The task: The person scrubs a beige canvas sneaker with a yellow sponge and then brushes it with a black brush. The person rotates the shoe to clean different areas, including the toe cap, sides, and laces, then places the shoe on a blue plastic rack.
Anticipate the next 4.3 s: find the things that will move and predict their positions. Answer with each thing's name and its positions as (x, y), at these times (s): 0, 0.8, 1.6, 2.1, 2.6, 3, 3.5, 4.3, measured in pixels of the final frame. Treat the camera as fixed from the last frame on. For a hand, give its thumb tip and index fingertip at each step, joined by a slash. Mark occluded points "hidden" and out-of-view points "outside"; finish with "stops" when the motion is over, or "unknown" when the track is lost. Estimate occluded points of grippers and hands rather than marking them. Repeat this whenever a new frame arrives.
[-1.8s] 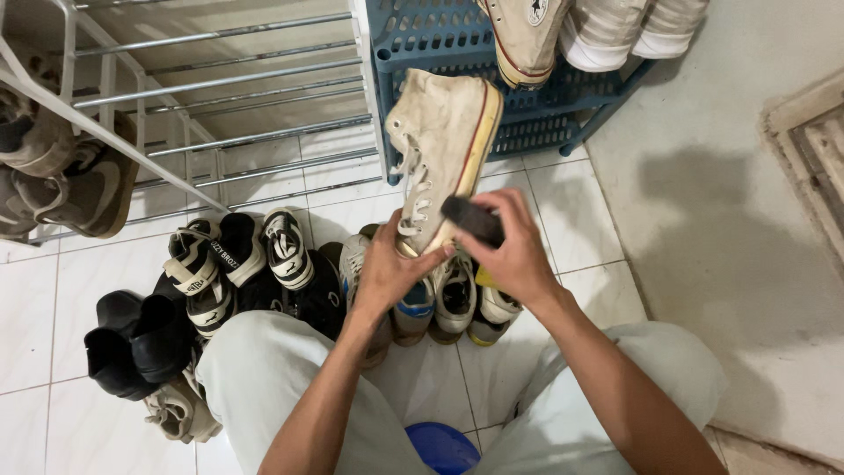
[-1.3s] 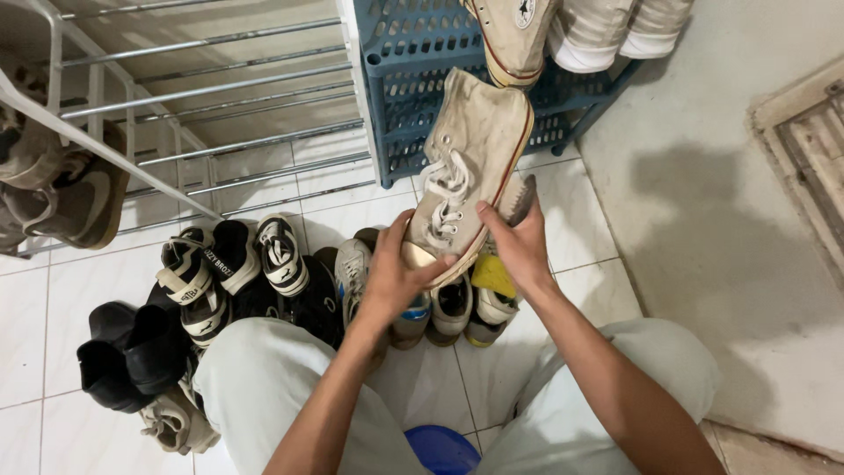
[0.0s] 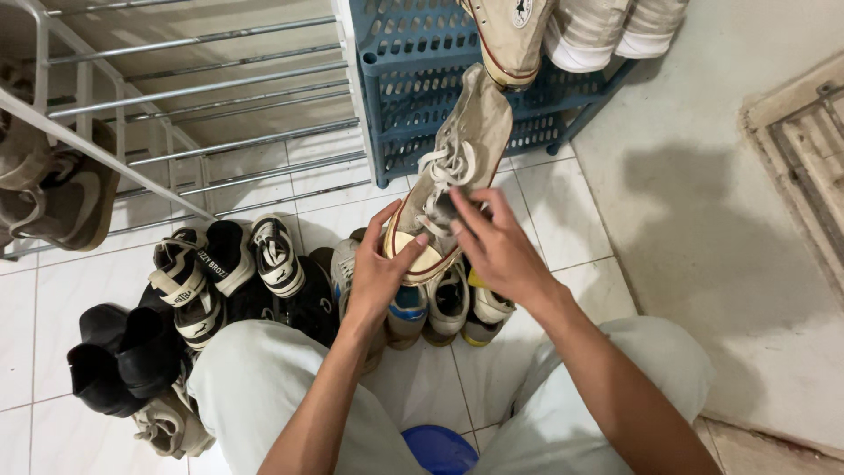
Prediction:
beige canvas high-top sneaker: (451, 178) (444, 179) (456, 184) (443, 172) (439, 170) (441, 163) stops
black shoe brush: (458, 215) (477, 205) (509, 176) (469, 210) (447, 233) (449, 226) (451, 219) (450, 227)
left hand: (427, 235)/(404, 197) (414, 237)/(393, 198) (423, 242)/(406, 201) (412, 233)/(390, 194) stops
right hand: (455, 228)/(452, 188) (468, 217)/(466, 185) (494, 186)/(504, 154) (458, 224)/(458, 188) (439, 249)/(440, 210) (439, 243)/(446, 200) (446, 232)/(453, 191) (445, 243)/(448, 201)

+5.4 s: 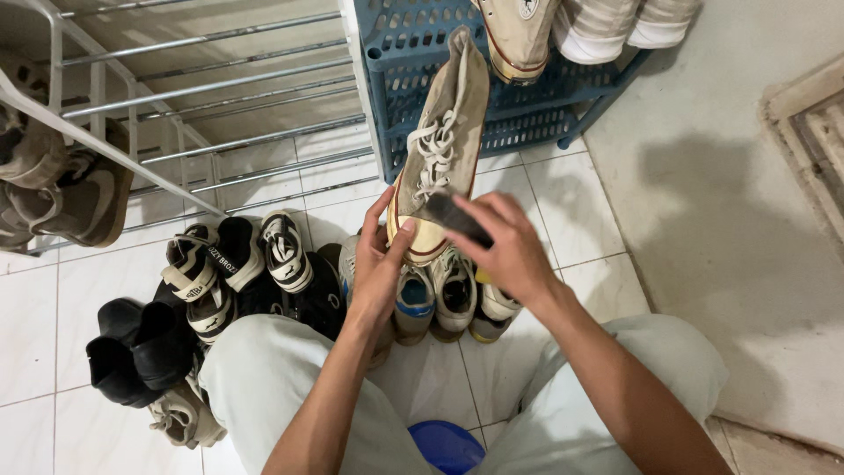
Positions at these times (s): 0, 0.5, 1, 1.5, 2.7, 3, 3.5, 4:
beige canvas high-top sneaker: (442, 152) (437, 150) (423, 156) (421, 160) (418, 160) (412, 158) (410, 156) (423, 151)
black shoe brush: (458, 220) (493, 184) (455, 222) (435, 242) (464, 210) (477, 206) (461, 286) (464, 286)
left hand: (412, 224)/(393, 188) (406, 223)/(393, 191) (391, 216)/(390, 198) (388, 218)/(390, 206) (393, 221)/(382, 199) (389, 221)/(377, 198) (389, 222)/(372, 197) (401, 224)/(379, 188)
right hand: (448, 238)/(455, 197) (478, 194)/(496, 161) (450, 237)/(456, 197) (428, 263)/(437, 219) (457, 224)/(471, 190) (473, 220)/(485, 190) (456, 298)/(459, 274) (489, 263)/(502, 235)

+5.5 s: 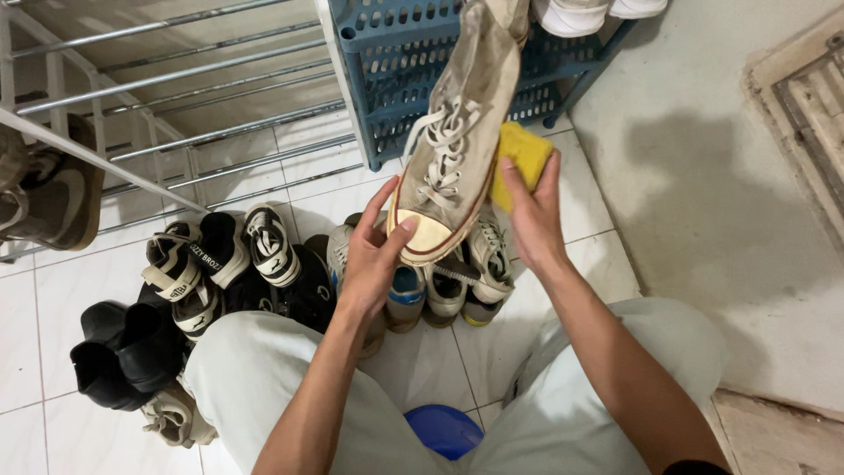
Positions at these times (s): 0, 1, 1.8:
beige canvas high-top sneaker: (456, 139) (431, 137) (443, 132)
yellow sponge with green scouring side: (520, 164) (393, 231) (426, 197)
left hand: (414, 222)/(397, 177) (439, 253)/(375, 182) (444, 252)/(381, 180)
right hand: (508, 162)/(523, 140) (453, 238)/(436, 213) (460, 216)/(450, 178)

